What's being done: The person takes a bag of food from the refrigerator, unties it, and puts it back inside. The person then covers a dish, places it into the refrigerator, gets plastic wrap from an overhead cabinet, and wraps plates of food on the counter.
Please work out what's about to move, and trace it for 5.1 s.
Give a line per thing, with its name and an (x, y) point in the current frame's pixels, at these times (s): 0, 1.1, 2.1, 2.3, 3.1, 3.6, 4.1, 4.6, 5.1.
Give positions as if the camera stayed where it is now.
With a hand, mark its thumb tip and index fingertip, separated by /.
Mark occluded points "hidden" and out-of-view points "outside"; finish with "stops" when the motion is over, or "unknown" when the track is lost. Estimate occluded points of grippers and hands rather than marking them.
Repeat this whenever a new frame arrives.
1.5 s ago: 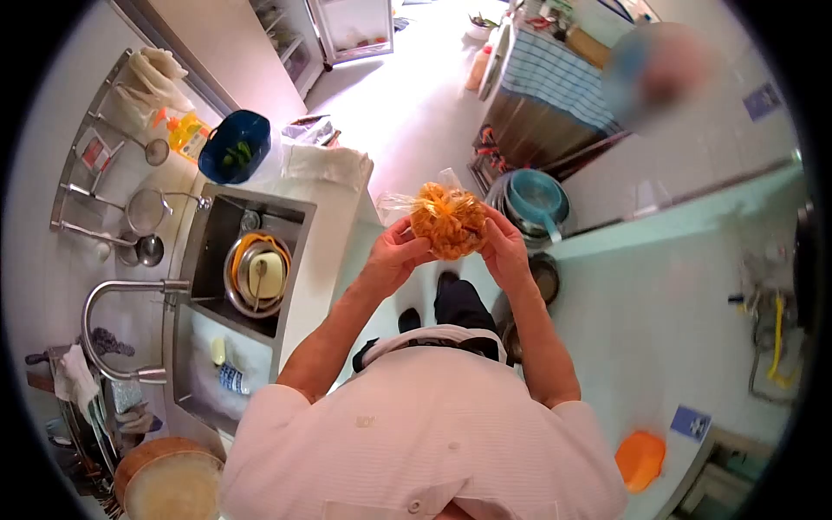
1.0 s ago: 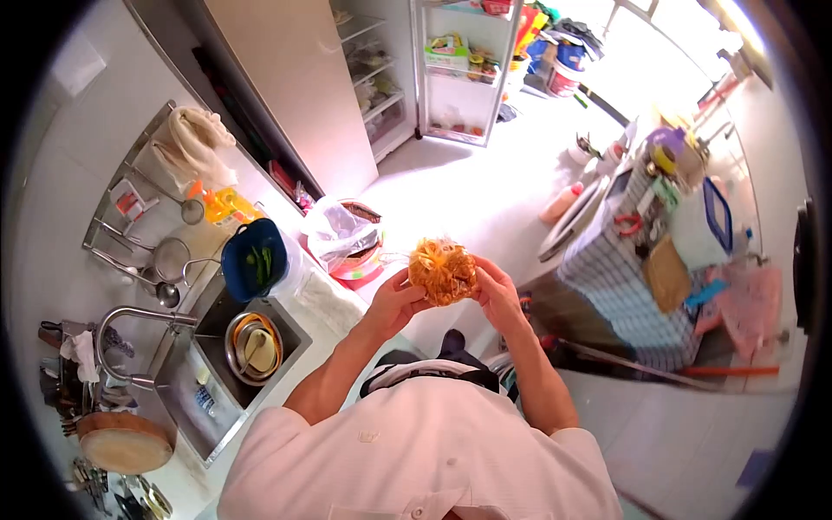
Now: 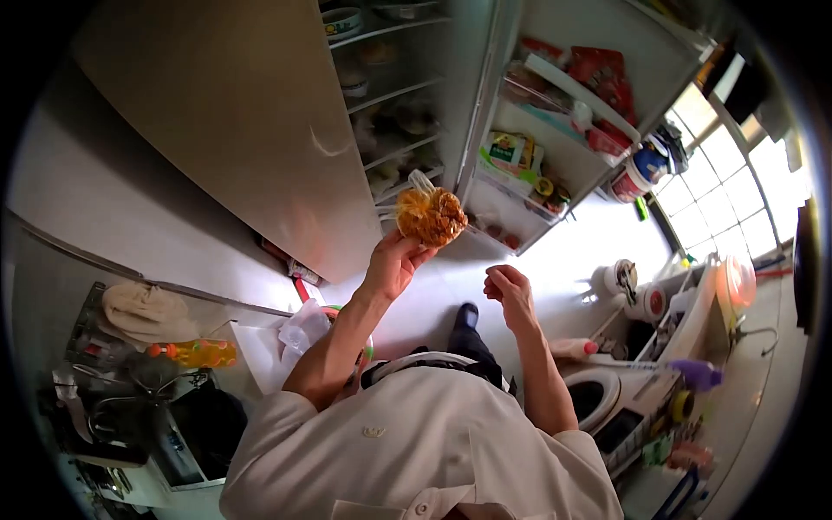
clear bag of orange-brown food: (430, 216) (393, 51) (401, 43) (401, 43) hidden hidden hidden hidden hidden
refrigerator door with shelves: (572, 123) (572, 123) (575, 108) (564, 112) (564, 117) (485, 162) (431, 127) stops
left hand: (416, 235)/(421, 218) (404, 79)/(404, 79) (426, 171)/(427, 171) (424, 218)/(426, 219) (435, 321)/(437, 319) (382, 446)/(384, 443) (349, 504)/(350, 501) outside outside
right hand: (493, 271)/(486, 274) (483, 150)/(479, 153) (622, 177)/(620, 174) (623, 168)/(619, 162) (616, 201)/(614, 191) (479, 234)/(488, 214) (340, 465)/(335, 461) outside outside

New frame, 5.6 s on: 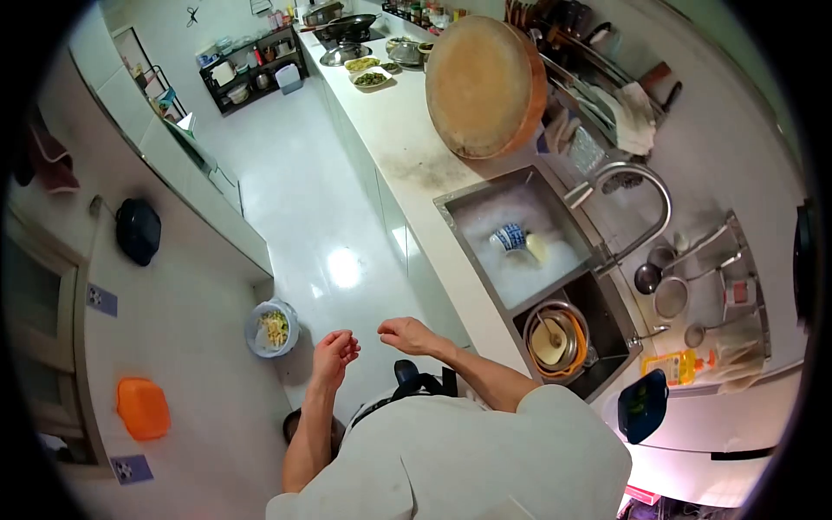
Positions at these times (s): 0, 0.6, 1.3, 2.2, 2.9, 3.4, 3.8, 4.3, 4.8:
white plate of green vegetables: (370, 79) (370, 79) (370, 79) (367, 74) (393, 84) (395, 79) (396, 75) (381, 51) (381, 51)
left hand: (345, 330)/(348, 331) (313, 207)/(316, 211) (291, 139)/(293, 141) (337, 71)/(339, 73) (352, 70)/(355, 71) (344, 78)/(348, 80) stops
right hand: (384, 338)/(381, 332) (358, 209)/(361, 209) (348, 126)/(348, 131) (367, 87)/(370, 90) (390, 101)/(391, 103) (396, 98)/(397, 100) (394, 98)/(392, 101) (373, 79)/(384, 77) (367, 77)/(374, 70)

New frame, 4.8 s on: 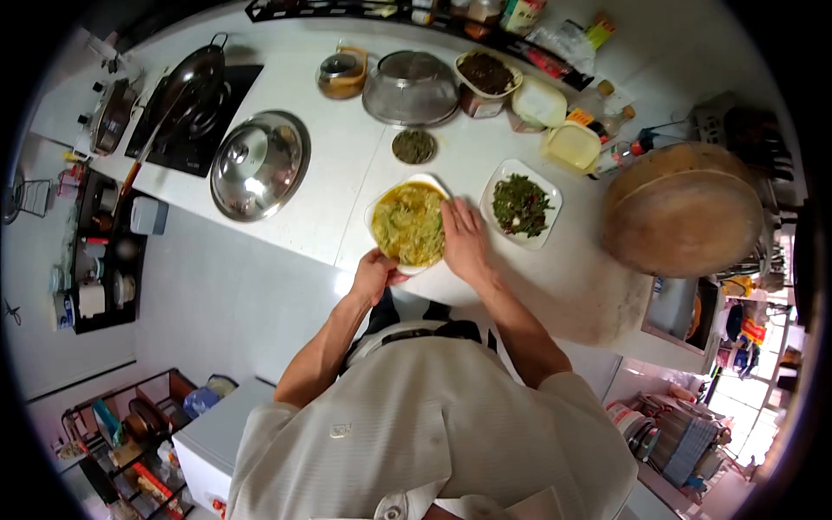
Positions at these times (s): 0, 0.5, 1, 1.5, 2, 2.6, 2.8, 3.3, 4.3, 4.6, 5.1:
clear elastic plastic food cover: (568, 45) (568, 45) (575, 38) (458, 107) (413, 148) (409, 170) (413, 184) (411, 207) (415, 189) (428, 208) (408, 223)
left hand: (396, 261)/(397, 251) (387, 255)/(387, 253) (367, 244)/(369, 257) (409, 179)/(415, 181) (386, 176)/(390, 167) (348, 179)/(357, 189) (357, 187)/(365, 209) (404, 190)/(412, 181) (377, 174)/(383, 177) (381, 199)/(390, 199) (366, 195)/(373, 193)
right hand: (454, 231)/(448, 203) (458, 199)/(463, 190) (600, 32)/(607, 26) (492, 114)/(487, 115) (446, 145)/(441, 147) (461, 150)/(445, 148) (456, 151)/(445, 148) (419, 161)/(418, 160) (444, 174)/(438, 171) (476, 174)/(466, 172) (446, 227)/(437, 223)

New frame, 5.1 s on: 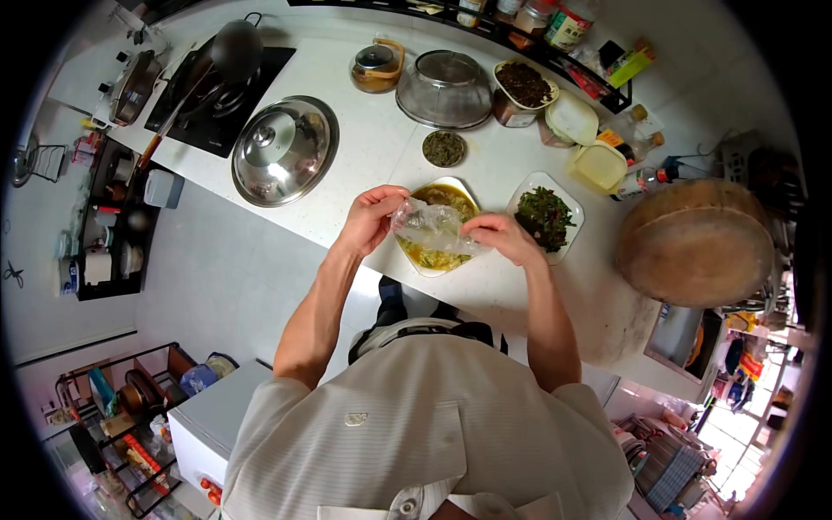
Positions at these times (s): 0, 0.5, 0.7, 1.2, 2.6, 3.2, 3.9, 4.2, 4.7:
clear elastic plastic food cover: (433, 226) (440, 211) (439, 204) (437, 206) (432, 202) (433, 213) (437, 220) (434, 215) (432, 213)
left hand: (397, 195)/(404, 193) (408, 202)/(410, 190) (412, 196)/(411, 182) (403, 201)/(404, 200) (399, 194)/(401, 193) (388, 208)/(395, 207) (396, 229)/(401, 242) (390, 223)/(396, 236) (386, 216)/(393, 228)
right hand: (473, 235)/(463, 230) (469, 204)/(466, 183) (465, 194)/(465, 174) (470, 190)/(470, 196) (464, 192)/(461, 193) (464, 192)/(469, 199) (464, 192)/(470, 204) (472, 197)/(473, 208) (478, 208)/(476, 209)

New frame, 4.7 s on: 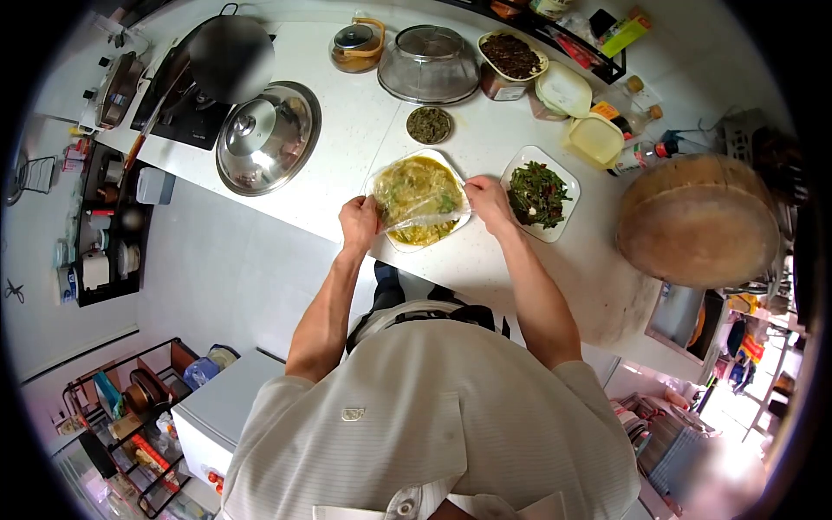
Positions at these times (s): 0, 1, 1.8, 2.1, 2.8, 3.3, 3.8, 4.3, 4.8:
white plate of yellow cabbage: (419, 200) (419, 200) (419, 200) (419, 200) (416, 213) (417, 216) (424, 217) (423, 222) (414, 220)
clear elastic plastic food cover: (419, 192) (418, 197) (415, 202) (414, 205) (412, 212) (412, 214) (413, 214) (412, 220) (407, 218)
left hand: (372, 197)/(379, 209) (372, 196)/(379, 206) (370, 219)/(374, 217) (375, 230)/(379, 226) (392, 244)/(390, 243) (389, 247)/(391, 247) (393, 256)/(394, 240) (400, 265)/(398, 254) (394, 263)/(392, 248)
right hand: (467, 185)/(465, 187) (464, 213)/(462, 215) (466, 208)/(462, 212) (464, 207)/(462, 210) (462, 205)/(460, 209) (458, 204)/(459, 203) (457, 214)/(451, 212) (454, 216)/(450, 215) (448, 221)/(446, 214)

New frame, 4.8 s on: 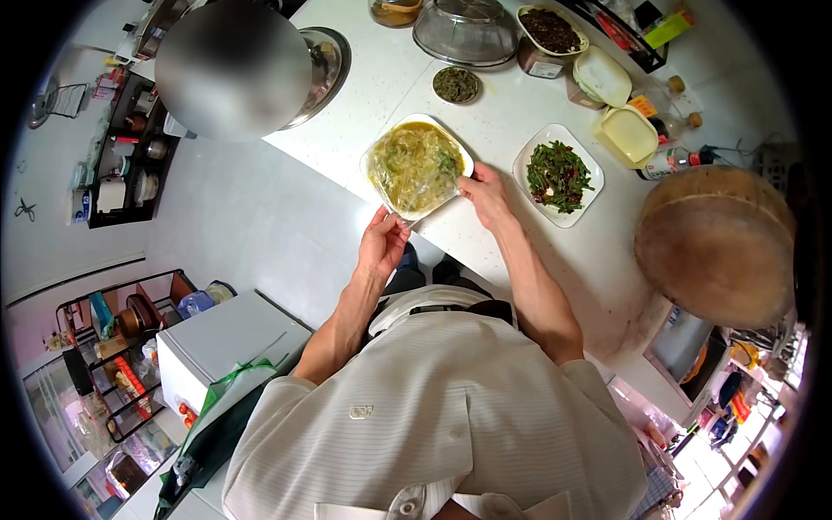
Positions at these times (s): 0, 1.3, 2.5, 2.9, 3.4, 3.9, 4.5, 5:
white plate of yellow cabbage: (417, 166) (415, 168) (400, 138) (397, 130) stops
clear elastic plastic food cover: (415, 169) (412, 168) (397, 138) (394, 131) stops
crumpled clear plastic bag: hidden (620, 12) (620, 12) (620, 12) (620, 10) (633, 7) (643, 27) (643, 27)
left hand: (394, 214)/(396, 200) (397, 217)/(395, 201) (361, 174)/(367, 162) (352, 171)/(341, 162) (426, 189)/(425, 189) (411, 208)/(412, 204) (406, 203)/(409, 201) (410, 197)/(413, 195)
right hand: (458, 181)/(458, 174) (461, 189)/(461, 175) (436, 165)/(432, 168) (496, 178)/(496, 177) (656, 26)/(649, 18) outside (686, 68)/(687, 62) (675, 64)/(678, 54)

